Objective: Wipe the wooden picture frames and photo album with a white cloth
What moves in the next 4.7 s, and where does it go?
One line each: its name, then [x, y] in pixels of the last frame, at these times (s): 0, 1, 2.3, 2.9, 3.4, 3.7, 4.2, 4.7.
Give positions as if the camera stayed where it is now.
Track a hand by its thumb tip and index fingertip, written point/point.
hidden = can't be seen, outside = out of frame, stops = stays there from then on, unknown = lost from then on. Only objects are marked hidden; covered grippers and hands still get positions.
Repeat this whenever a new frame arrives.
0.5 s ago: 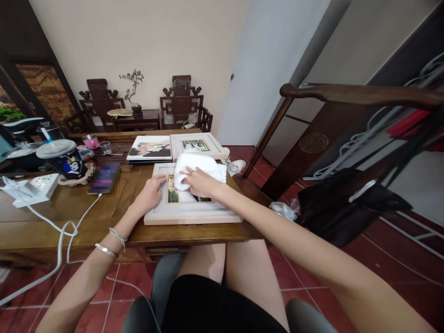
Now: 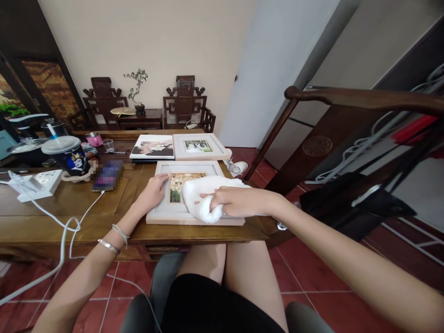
white cloth: [210, 195] [228, 198] [210, 164] [209, 205] [198, 166] [202, 193] [198, 170] [199, 193]
right hand: [224, 208]/[210, 219] [235, 215]/[219, 221] [206, 180]/[196, 175] [217, 225]/[196, 228] [200, 179]/[184, 178] [208, 207]/[192, 213] [199, 184]/[181, 180] [207, 208]/[185, 214]

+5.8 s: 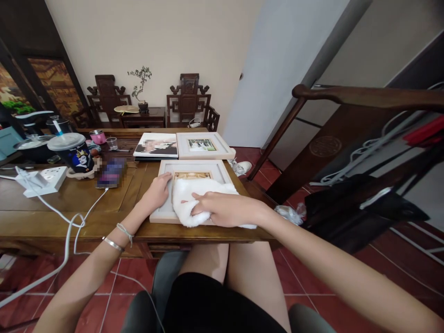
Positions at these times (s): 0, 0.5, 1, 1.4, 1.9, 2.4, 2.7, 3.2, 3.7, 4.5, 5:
white cloth: [201, 199] [191, 168] [219, 192] [230, 166] [239, 200] [225, 167] [231, 198] [200, 197] [204, 198] [212, 205] [199, 202]
right hand: [214, 215]/[194, 225] [188, 184]/[173, 181] [231, 208]/[210, 216] [233, 180]/[215, 180] [255, 208]/[231, 216] [217, 182]/[211, 182] [231, 213]/[219, 215] [199, 217]/[188, 219] [202, 219]/[193, 223] [220, 224]/[202, 229] [202, 222]/[190, 226]

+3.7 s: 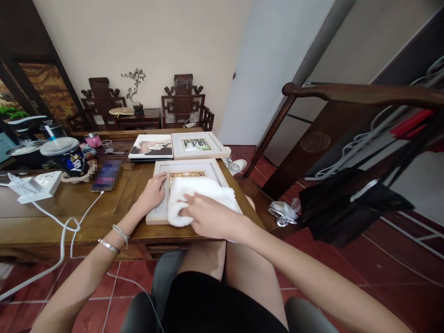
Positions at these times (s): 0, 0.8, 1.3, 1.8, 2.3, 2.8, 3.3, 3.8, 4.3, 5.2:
white cloth: [198, 198] [206, 204] [193, 201] [241, 198] [224, 165] [239, 200] [193, 153] [197, 160] [228, 173] [227, 172]
right hand: [196, 218]/[188, 223] [213, 223]/[196, 228] [196, 221]/[184, 226] [246, 219]/[232, 222] [221, 180]/[213, 182] [245, 214]/[231, 220] [192, 169]/[180, 166] [196, 170]/[189, 174] [234, 184]/[218, 188] [229, 183]/[214, 186]

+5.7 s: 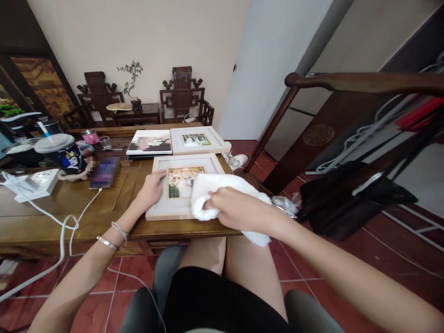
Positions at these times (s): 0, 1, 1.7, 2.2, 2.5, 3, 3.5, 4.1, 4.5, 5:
white cloth: [225, 197] [216, 155] [224, 187] [214, 165] [227, 196] [207, 158] [221, 197] [204, 167] [204, 187] [194, 168]
right hand: [226, 211]/[215, 221] [211, 168]/[204, 167] [226, 198]/[211, 202] [213, 182]/[200, 181] [236, 211]/[223, 221] [204, 174]/[193, 170] [227, 209]/[208, 216] [205, 180]/[191, 184] [211, 199]/[196, 208] [196, 182]/[180, 185]

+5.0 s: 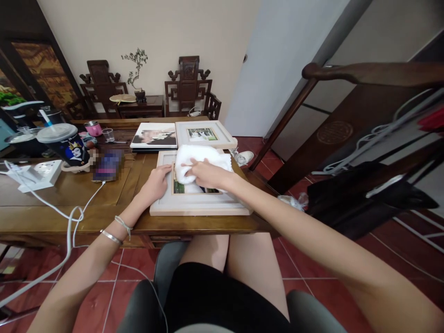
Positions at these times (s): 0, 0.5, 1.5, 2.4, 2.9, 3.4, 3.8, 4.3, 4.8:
white cloth: [201, 163] [200, 166] [198, 174] [195, 173] [189, 185] [187, 180] [214, 191] [175, 151] [194, 149]
left hand: [162, 177]/[176, 169] [162, 178]/[176, 169] [163, 176]/[173, 168] [171, 165]/[176, 163] [162, 158]/[169, 155] [166, 161]/[172, 156] [172, 172]/[176, 168] [162, 178]/[177, 171] [162, 181]/[178, 174]

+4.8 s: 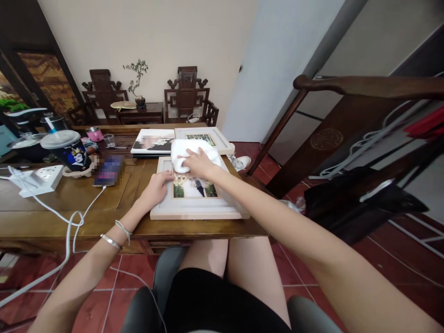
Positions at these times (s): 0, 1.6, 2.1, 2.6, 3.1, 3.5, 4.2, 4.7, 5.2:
white cloth: [194, 154] [244, 197] [219, 161] [230, 194] [214, 160] [228, 198] [214, 170] [209, 180] [202, 179]
left hand: [162, 186]/[178, 179] [171, 179]/[176, 173] stops
right hand: [190, 170]/[181, 168] [253, 200]/[235, 207] [217, 176]/[206, 176] [235, 209]/[214, 209] [212, 178]/[200, 174] [234, 211]/[218, 220] [215, 186]/[200, 186] [213, 196]/[192, 194] [207, 194]/[186, 195]

